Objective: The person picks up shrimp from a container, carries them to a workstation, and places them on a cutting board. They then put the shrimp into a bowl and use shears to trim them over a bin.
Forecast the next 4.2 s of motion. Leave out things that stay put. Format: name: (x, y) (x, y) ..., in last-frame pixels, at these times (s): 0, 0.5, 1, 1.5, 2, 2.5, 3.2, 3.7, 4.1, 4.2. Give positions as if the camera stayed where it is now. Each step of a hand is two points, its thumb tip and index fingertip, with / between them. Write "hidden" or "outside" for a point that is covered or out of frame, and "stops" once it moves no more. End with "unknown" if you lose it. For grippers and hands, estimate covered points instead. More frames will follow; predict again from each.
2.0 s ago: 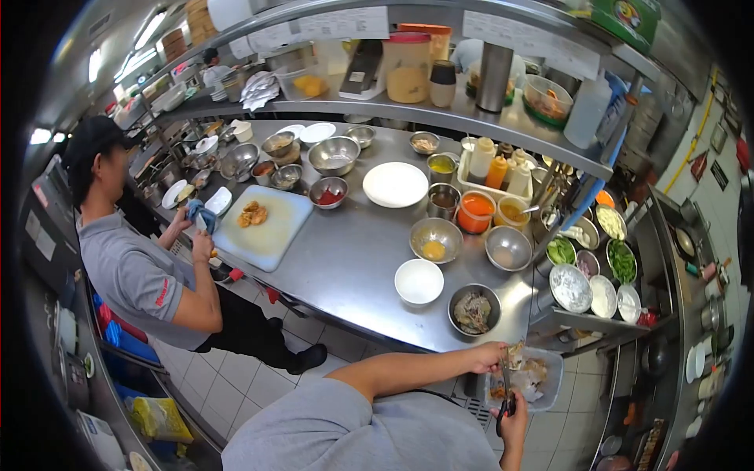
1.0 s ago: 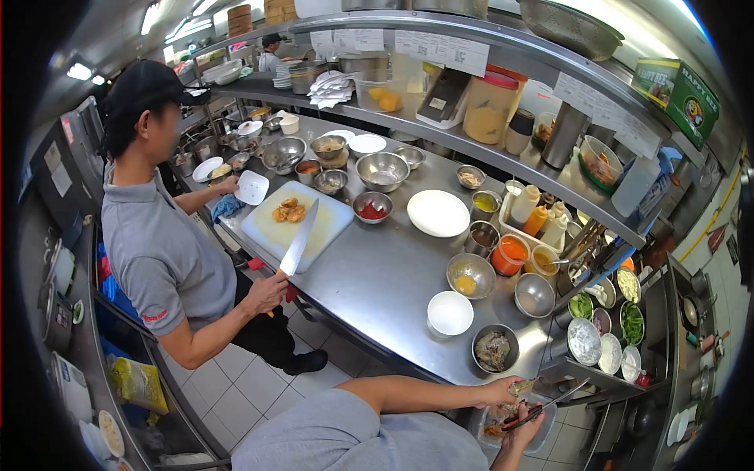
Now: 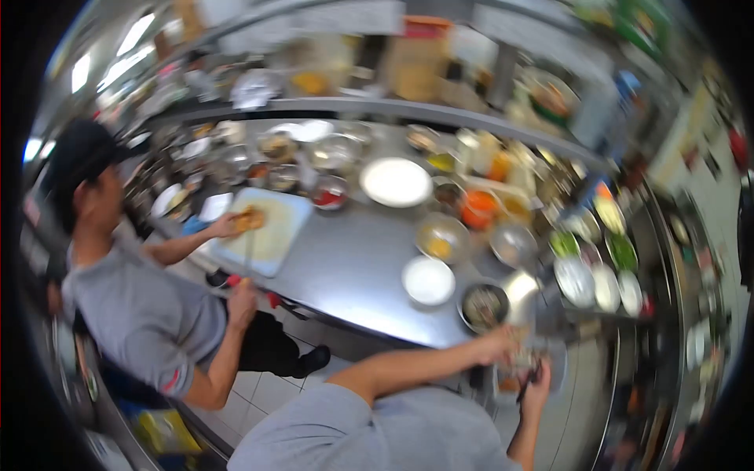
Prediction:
black-handled kitchen shears: (529, 374) (556, 392) (560, 399) (557, 406) (534, 417) (555, 410) (552, 417) stops
raw whole shrimp: (516, 341) (551, 339) (559, 352) (563, 362) (545, 366) (549, 361) (542, 374) (547, 379) stops
left hand: (520, 347)/(527, 333) (550, 350)/(553, 336) (558, 361)/(562, 349) (561, 372)/(567, 360) (547, 374)/(549, 363) (547, 365)/(551, 360) (542, 375)/(547, 372) (546, 381)/(553, 379) stops
right hand: (522, 375)/(538, 359) (543, 405)/(566, 388) (546, 413)/(569, 399) (541, 421)/(564, 408) (521, 423)/(526, 424) (541, 429)/(563, 414) (543, 435)/(551, 418) (551, 429)/(540, 420) (542, 435)/(537, 426) (543, 437)/(539, 424)

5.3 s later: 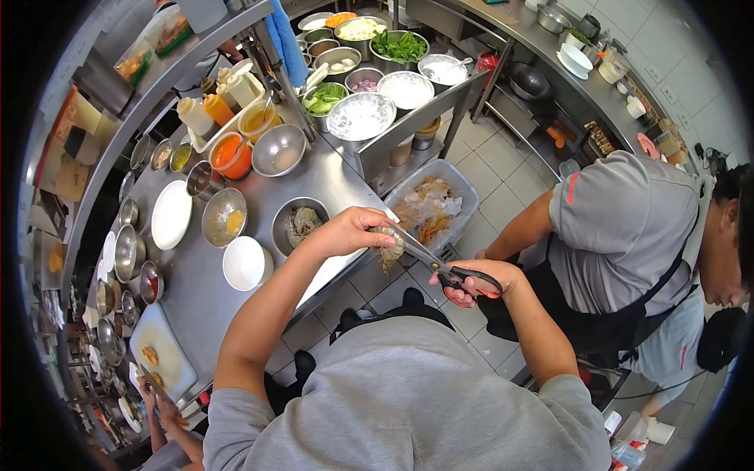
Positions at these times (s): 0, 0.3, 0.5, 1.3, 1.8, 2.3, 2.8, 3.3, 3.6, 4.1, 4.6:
black-handled kitchen shears: (438, 266) (430, 265) (431, 264) (428, 263) (432, 261) (428, 228) (422, 208) (433, 204) (431, 204) (423, 269) (425, 247)
raw whole shrimp: (390, 243) (381, 241) (382, 240) (382, 242) (384, 243) (406, 232) (412, 226) (414, 224) (406, 241) (372, 204) (360, 211)
left hand: (393, 244)/(400, 235) (383, 245)/(392, 234) (382, 243)/(391, 231) (383, 248)/(388, 239) (386, 249)/(390, 240) (406, 234)/(413, 228) (415, 228)/(416, 225) (416, 214)/(418, 214) (407, 218)/(414, 217) (382, 200)/(377, 196) (365, 205)/(362, 200)
right hand: (465, 287)/(434, 283) (450, 290)/(430, 285) (448, 291)/(431, 281) (459, 300)/(425, 280) (450, 292)/(437, 276) (415, 247)/(418, 218) (411, 232)/(425, 206) (416, 225)/(425, 203) (423, 225)/(428, 207) (430, 291)/(429, 268) (425, 273)/(430, 249)

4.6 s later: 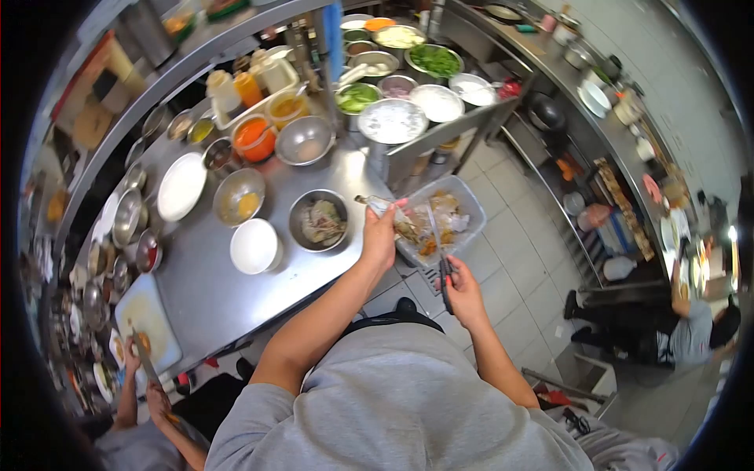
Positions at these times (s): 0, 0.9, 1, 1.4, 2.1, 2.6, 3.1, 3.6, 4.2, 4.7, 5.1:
black-handled kitchen shears: (442, 254) (427, 249) (431, 251) (431, 258) (432, 237) (440, 208) (484, 250) (488, 245) (483, 247) (474, 242) (473, 254)
raw whole shrimp: hidden hidden hidden hidden (311, 181) (407, 222) (410, 199) (439, 202) (427, 205) (415, 216) (415, 223)
left hand: (391, 206)/(388, 201) (317, 214)/(331, 202) (317, 215)/(329, 201) (312, 224)/(321, 203) (311, 195)/(316, 189) (410, 236)/(408, 221) (415, 207)/(408, 204) (439, 213)/(430, 207) (430, 214)/(421, 200) (425, 228)/(424, 216) (421, 237)/(425, 221)
right hand: (439, 279)/(445, 257) (433, 275)/(436, 252) (437, 277)/(439, 254) (436, 281)/(439, 259) (419, 262)/(428, 239) (423, 220)/(435, 202) (482, 273)/(496, 244) (500, 269)/(503, 249) (495, 271)/(500, 246) (479, 274)/(486, 237) (479, 286)/(480, 253)

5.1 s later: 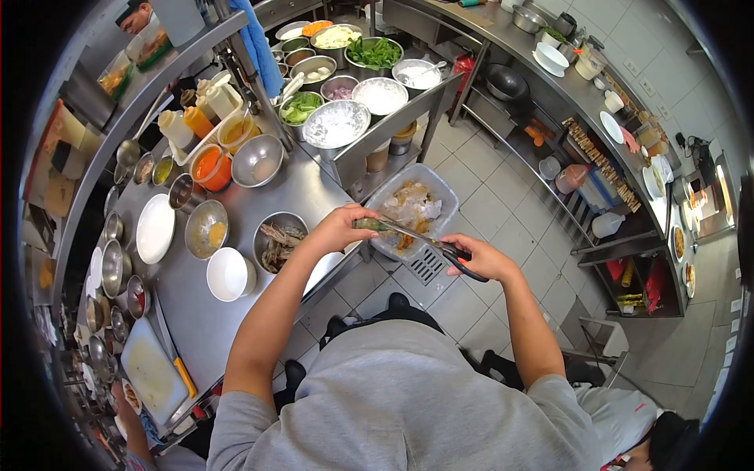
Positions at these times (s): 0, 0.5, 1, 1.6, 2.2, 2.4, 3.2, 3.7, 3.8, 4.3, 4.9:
black-handled kitchen shears: (435, 244) (432, 260) (441, 256) (424, 246) (417, 253) (419, 260) (433, 245) (407, 245) (409, 251) (417, 257) (406, 267)
raw whole shrimp: (369, 224) (375, 242) (376, 235) (360, 218) (367, 220) (372, 221) (349, 220) (338, 230) (337, 233) (344, 246) (348, 252)
left hand: (377, 236)/(379, 220) (393, 248)/(393, 248) (384, 216)/(383, 222) (363, 213)/(358, 212) (374, 220)/(369, 218) (380, 225)/(375, 221) (346, 226)/(344, 217) (341, 238)/(343, 225) (340, 241)/(343, 226) (342, 252)/(349, 236) (345, 261)/(353, 242)
right hand: (446, 276)/(442, 241) (435, 284)/(438, 262) (436, 285)/(447, 261) (421, 276)/(435, 239) (414, 283)/(426, 250) (422, 285)/(431, 262) (439, 276)/(446, 244) (425, 278)/(423, 236) (428, 281)/(422, 241) (442, 282)/(419, 264) (424, 291)/(410, 282)

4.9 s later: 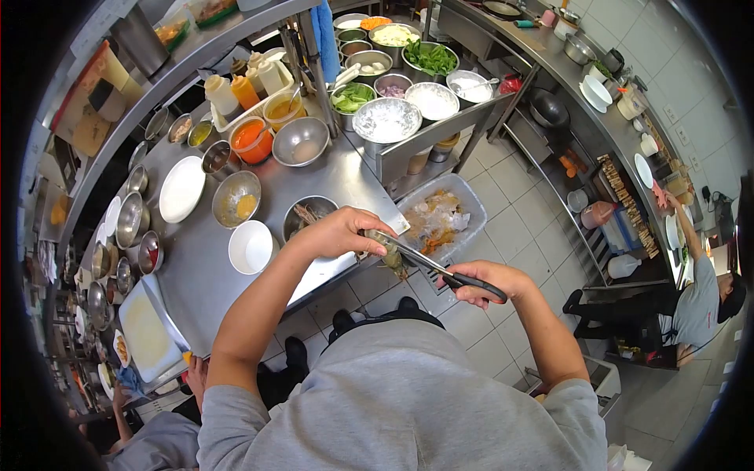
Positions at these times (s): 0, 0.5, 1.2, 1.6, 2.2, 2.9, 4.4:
left hand: (384, 255)/(394, 238) (380, 241)/(390, 227) (391, 243)/(401, 234) (386, 253)/(398, 240) (385, 237)/(394, 229) (393, 249)/(400, 239) (389, 255)/(397, 245)
right hand: (455, 297)/(441, 286) (471, 315)/(441, 283) (475, 302)/(435, 283) (457, 304)/(440, 288) (472, 314)/(443, 286) (466, 294)/(435, 287) (455, 303)/(436, 293)

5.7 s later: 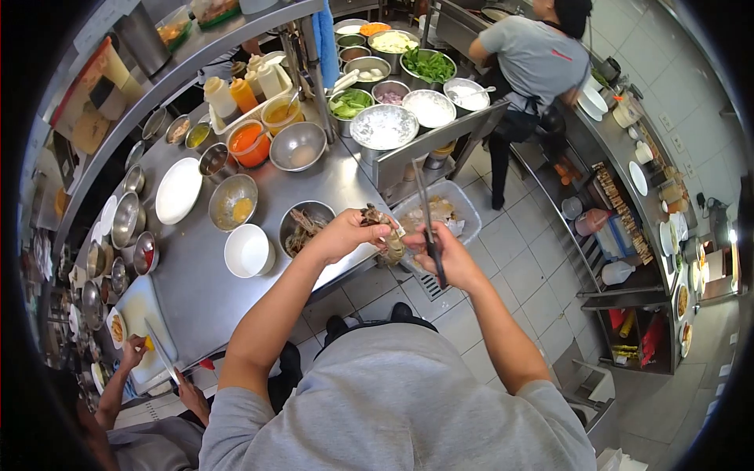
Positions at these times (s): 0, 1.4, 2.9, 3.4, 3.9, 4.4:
black-handled kitchen shears: (429, 230) (396, 201) (379, 257) (385, 220) (368, 210) (379, 198)
raw whole shrimp: (385, 231) (382, 251) (325, 220) (351, 225) (353, 230) (343, 228)
left hand: (388, 228)/(394, 228) (376, 226)/(385, 224) (336, 219)/(328, 211) (362, 227)/(356, 216) (364, 238)/(356, 220) (350, 233)/(343, 220)
right hand: (415, 260)/(418, 230) (384, 220)/(394, 203) (382, 283)/(391, 264) (386, 237)/(394, 211) (383, 234)/(382, 206) (371, 227)/(378, 200)

